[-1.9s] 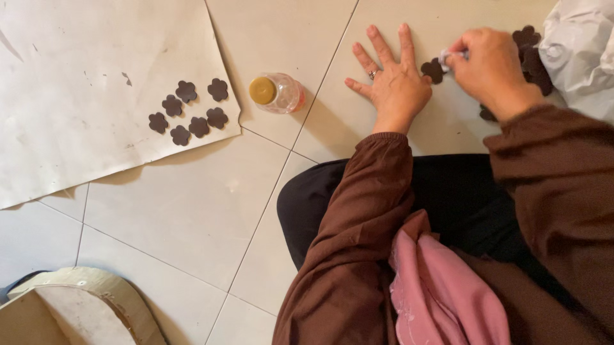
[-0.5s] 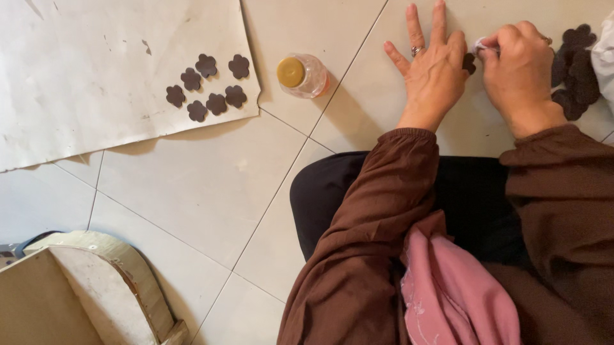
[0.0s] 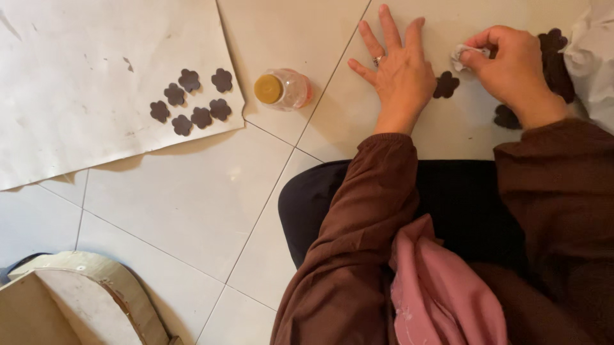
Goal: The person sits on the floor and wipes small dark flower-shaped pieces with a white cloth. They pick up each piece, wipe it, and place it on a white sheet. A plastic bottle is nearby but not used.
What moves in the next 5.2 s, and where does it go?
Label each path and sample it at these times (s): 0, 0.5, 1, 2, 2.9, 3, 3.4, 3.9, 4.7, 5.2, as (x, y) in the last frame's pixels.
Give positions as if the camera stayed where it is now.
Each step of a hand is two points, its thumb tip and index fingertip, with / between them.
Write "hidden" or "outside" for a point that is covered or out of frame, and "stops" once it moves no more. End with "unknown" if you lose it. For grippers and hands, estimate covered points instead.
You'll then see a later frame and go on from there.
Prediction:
dark brown flower-shaped piece: (445, 85) (433, 100) (434, 101) (427, 102) (428, 100) (429, 99) (428, 109) (427, 114) (434, 111) (434, 110)
small white cloth: (463, 57) (438, 92) (434, 92) (425, 94) (441, 92) (436, 92) (430, 101) (426, 111) (432, 101) (439, 98)
left hand: (421, 67)/(419, 21) (426, 97)/(407, 31) (422, 98)/(406, 33) (416, 98)/(398, 34) (421, 95)/(411, 38) (421, 91)/(412, 50) (421, 105)/(402, 59) (420, 116)/(400, 69) (421, 114)/(406, 65) (424, 115)/(409, 65)
right hand: (449, 46)/(457, 39) (433, 85)/(435, 83) (440, 87)/(436, 86) (427, 86)/(422, 87) (433, 75)/(436, 66) (436, 71)/(434, 67) (419, 94)/(427, 88) (416, 104)/(417, 102) (426, 87)/(425, 88) (430, 87)/(432, 87)

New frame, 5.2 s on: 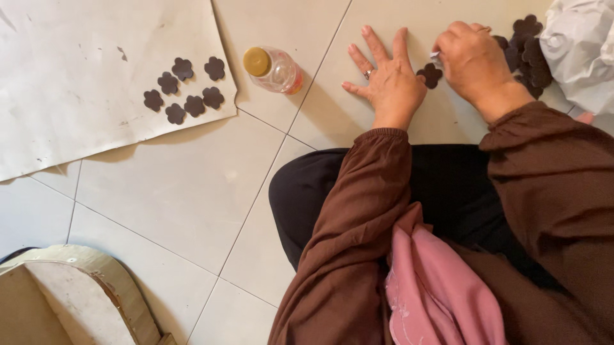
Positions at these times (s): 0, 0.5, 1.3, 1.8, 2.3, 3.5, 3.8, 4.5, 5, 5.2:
dark brown flower-shaped piece: (430, 76) (433, 79) (438, 106) outside outside outside outside outside outside outside
small white cloth: (436, 55) (445, 69) (519, 62) outside outside outside outside outside outside outside
left hand: (420, 83)/(404, 30) (424, 83)/(406, 30) (431, 96)/(436, 85) outside outside outside outside outside outside outside
right hand: (426, 43)/(428, 44) (432, 54)/(438, 52) (519, 42)/(519, 39) outside outside outside outside outside outside outside

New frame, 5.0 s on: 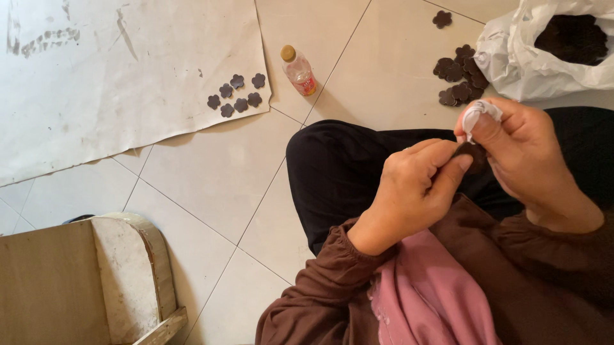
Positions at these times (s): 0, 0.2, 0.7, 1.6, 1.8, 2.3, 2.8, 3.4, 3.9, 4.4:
dark brown flower-shaped piece: (470, 155) (445, 142) (461, 145) (441, 130) (457, 142) (434, 131) (451, 132) (451, 140) (430, 126) (434, 135)
small white cloth: (479, 115) (471, 130) (480, 106) (457, 130) (476, 134) (455, 123) (467, 117) (466, 123) (462, 121) (463, 131)
left hand: (465, 157)/(456, 157) (451, 150)/(445, 145) (453, 153)/(449, 149) (450, 142)/(452, 134) (461, 152)/(463, 145) (444, 141)/(446, 124) (454, 146)/(458, 133) (448, 149)/(451, 137) (434, 136)/(436, 125) (434, 140)/(435, 130)
right hand: (469, 114)/(457, 127) (461, 141)/(444, 128) (466, 108)/(454, 110) (463, 130)/(454, 107) (470, 125)/(463, 119) (463, 127)/(469, 114) (468, 110)/(479, 108) (458, 113)/(471, 112) (462, 120)/(461, 100) (450, 119)/(449, 120)

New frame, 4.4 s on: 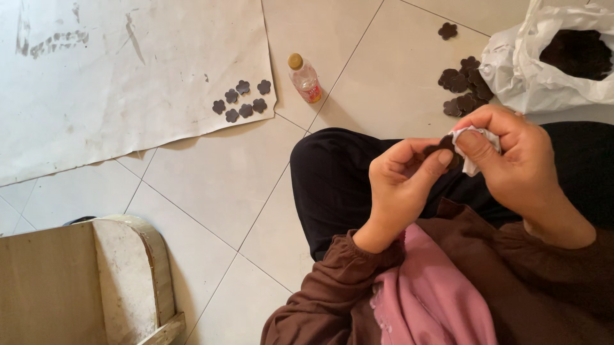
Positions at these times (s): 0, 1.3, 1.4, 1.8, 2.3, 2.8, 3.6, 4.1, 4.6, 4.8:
dark brown flower-shaped piece: (444, 150) (442, 161) (439, 162) (461, 165) hidden hidden hidden (457, 159) (448, 162) (450, 161)
small white cloth: (474, 147) (474, 163) (469, 164) (480, 137) (468, 154) (458, 163) (459, 162) (472, 143) (462, 148) (466, 150)
left hand: (444, 155)/(446, 145) (457, 163)/(456, 162) (456, 164)/(452, 162) (464, 167)/(461, 164) (463, 160)/(459, 156) (451, 163)/(448, 148) (454, 159)/(450, 145) (455, 159)/(451, 151) (452, 159)/(451, 162) (453, 158)/(455, 161)
right hand: (461, 134)/(459, 136) (478, 158)/(463, 138) (469, 158)/(461, 145) (486, 119)/(466, 132) (466, 137)/(462, 143) (458, 158)/(449, 141) (468, 154)/(455, 138) (466, 121)/(457, 122) (454, 136)/(449, 143) (466, 134)/(458, 148)

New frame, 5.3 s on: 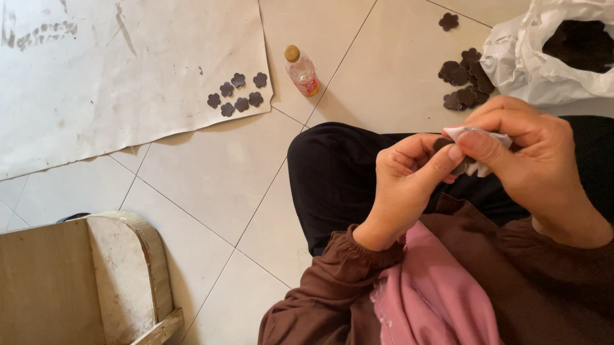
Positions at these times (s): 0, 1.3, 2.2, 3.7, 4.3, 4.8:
dark brown flower-shaped piece: (448, 151) (437, 117) (442, 119) (437, 125) (439, 128) (433, 125)
small white cloth: (474, 147) (466, 130) (471, 130) (473, 146) stops
left hand: (453, 150)/(458, 151) (428, 138)/(442, 120) (425, 135)/(441, 121) (439, 135)/(438, 126) (438, 136)/(435, 129) (434, 133)/(434, 126)
right hand: (464, 140)/(457, 136) (440, 135)/(453, 109) (468, 127)/(460, 103) (458, 135)/(460, 134) (465, 135)/(461, 139) (467, 137)/(461, 129)

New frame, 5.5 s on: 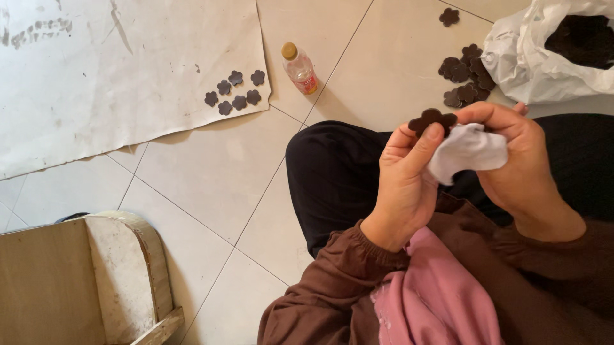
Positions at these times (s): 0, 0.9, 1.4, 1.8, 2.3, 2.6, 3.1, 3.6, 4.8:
dark brown flower-shaped piece: (432, 122) (441, 124) (443, 127) (455, 126) (462, 133) (449, 135) (449, 139) (459, 137) (431, 120)
small white cloth: (467, 151) (472, 146) (478, 145) (506, 127) (514, 116) (484, 149) (486, 160) (498, 158) (470, 103)
left hand: (432, 131)/(433, 124) (440, 134)/(438, 133) (446, 137)/(447, 135) (452, 136)/(453, 136) (461, 145)/(462, 142) (454, 147)/(457, 143) (457, 149)/(459, 153) (463, 147)/(464, 144) (407, 116)/(424, 123)
right hand: (461, 133)/(457, 129) (465, 123)/(463, 124) (467, 127)/(472, 128) (484, 123)/(471, 117) (487, 115)/(483, 109) (474, 128)/(474, 134) (475, 140)/(477, 139) (486, 141)/(482, 137) (478, 94)/(457, 87)

